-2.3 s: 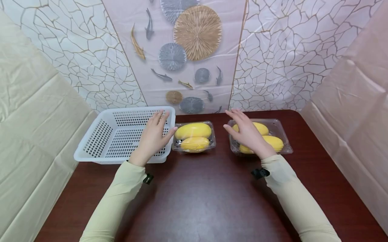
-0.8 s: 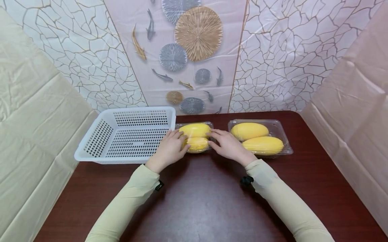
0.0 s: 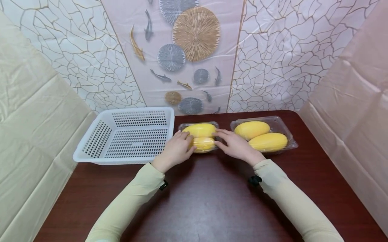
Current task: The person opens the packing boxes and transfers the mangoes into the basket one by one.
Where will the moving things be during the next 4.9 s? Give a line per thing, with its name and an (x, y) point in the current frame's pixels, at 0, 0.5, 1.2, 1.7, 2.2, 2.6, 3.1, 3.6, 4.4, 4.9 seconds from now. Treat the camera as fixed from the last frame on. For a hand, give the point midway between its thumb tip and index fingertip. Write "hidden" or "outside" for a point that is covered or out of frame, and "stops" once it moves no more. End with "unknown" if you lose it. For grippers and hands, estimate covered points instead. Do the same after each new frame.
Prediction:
right hand: (217, 138) (219, 138) (222, 141) (223, 143) (223, 143) (223, 143) (223, 143) (221, 143) (212, 144) (203, 145)

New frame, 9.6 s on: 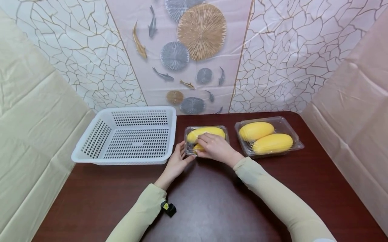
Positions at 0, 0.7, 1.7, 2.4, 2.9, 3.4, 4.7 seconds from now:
right hand: (201, 146) (198, 147) (199, 145) (200, 145) (212, 143) (223, 143) (227, 145)

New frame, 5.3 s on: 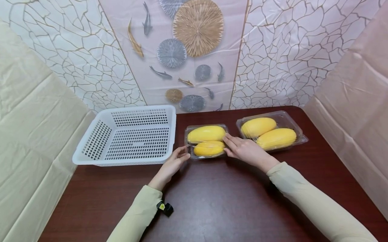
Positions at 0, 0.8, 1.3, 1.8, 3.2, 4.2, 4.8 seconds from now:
right hand: (228, 142) (226, 143) (226, 142) (227, 141) (227, 113) (229, 109) (228, 114)

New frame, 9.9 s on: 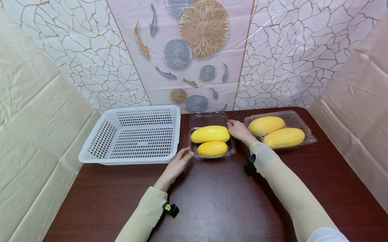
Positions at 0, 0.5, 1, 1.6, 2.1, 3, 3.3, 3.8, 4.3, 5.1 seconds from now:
right hand: (232, 121) (232, 124) (233, 128) (233, 131) (233, 136) stops

